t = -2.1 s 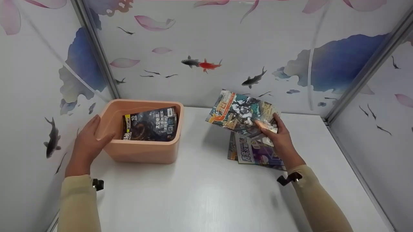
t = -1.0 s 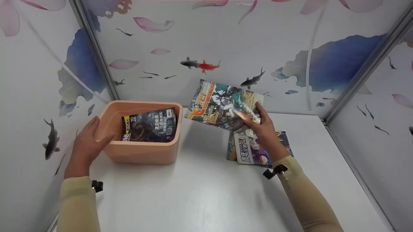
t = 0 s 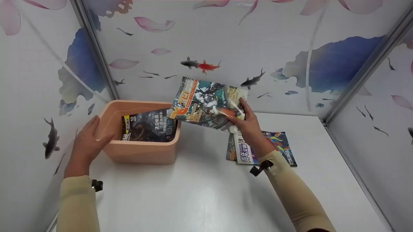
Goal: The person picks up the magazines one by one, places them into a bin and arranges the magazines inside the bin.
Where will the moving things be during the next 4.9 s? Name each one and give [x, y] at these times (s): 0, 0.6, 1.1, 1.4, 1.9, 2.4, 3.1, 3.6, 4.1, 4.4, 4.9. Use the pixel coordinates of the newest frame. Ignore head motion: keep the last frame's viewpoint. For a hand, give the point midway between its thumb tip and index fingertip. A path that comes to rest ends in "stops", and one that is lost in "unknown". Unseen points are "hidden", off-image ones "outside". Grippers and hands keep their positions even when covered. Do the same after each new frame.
teal and orange illustrated magazine: [208, 104] [197, 105] [187, 105] [179, 106] [168, 107] [157, 109] [146, 112] [140, 117] [142, 118] stops
right hand: [237, 108] [226, 107] [216, 106] [209, 106] [198, 106] [187, 107] [175, 108] [168, 112] [165, 113] stops

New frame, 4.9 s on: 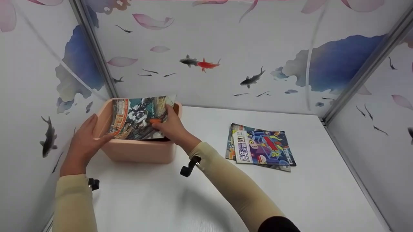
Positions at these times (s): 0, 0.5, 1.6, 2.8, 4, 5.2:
teal and orange illustrated magazine: [141, 118] [143, 119] [147, 123] [148, 127] stops
right hand: [163, 114] [162, 112] [159, 116] [240, 129] [283, 141] [280, 146]

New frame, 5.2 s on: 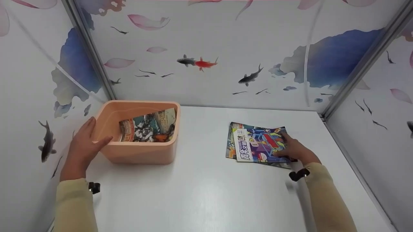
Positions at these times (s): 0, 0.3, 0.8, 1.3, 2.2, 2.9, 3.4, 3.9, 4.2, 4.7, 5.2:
purple cartoon magazine: [262, 144] [261, 145] [260, 145] [257, 144] [251, 135] [246, 128] [242, 124] [237, 118] [235, 115] [228, 111] [219, 107]
right hand: [280, 143] [279, 142] [278, 142] [276, 141] [271, 135] [267, 129] [263, 126] [259, 119] [257, 117] [250, 113] [244, 109]

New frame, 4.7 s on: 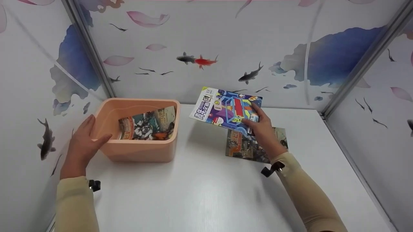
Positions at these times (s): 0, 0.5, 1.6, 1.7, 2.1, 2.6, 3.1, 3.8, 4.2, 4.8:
purple cartoon magazine: [228, 110] [219, 106] [187, 104] [183, 103] [171, 105] [155, 109] [149, 110] [141, 117] [139, 118] [138, 121]
right hand: [250, 111] [244, 107] [214, 103] [210, 103] [198, 103] [183, 105] [174, 106] [163, 110] [159, 111] [156, 113]

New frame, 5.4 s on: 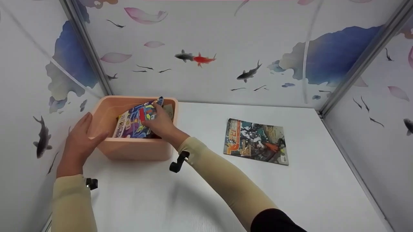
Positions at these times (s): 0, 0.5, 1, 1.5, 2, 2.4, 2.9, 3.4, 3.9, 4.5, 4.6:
purple cartoon magazine: [137, 121] [139, 122] [142, 126] stops
right hand: [152, 113] [151, 112] [152, 111] [157, 111] [189, 117] [222, 128] [259, 133] [284, 134] [282, 139] [278, 144] [277, 145]

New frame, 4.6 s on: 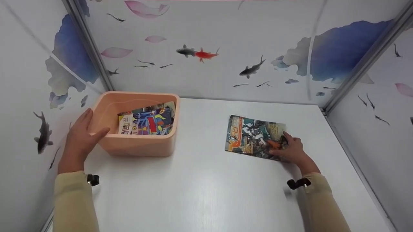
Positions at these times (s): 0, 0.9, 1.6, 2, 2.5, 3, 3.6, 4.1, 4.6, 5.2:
teal and orange illustrated magazine: [257, 138] [257, 138] [257, 138] [257, 138] [255, 136] [256, 136] [255, 136] [255, 134] [252, 128] [249, 122]
right hand: [280, 142] [280, 143] [280, 144] [279, 143] [278, 140] [280, 138] [279, 139] [277, 137] [275, 133] [272, 129]

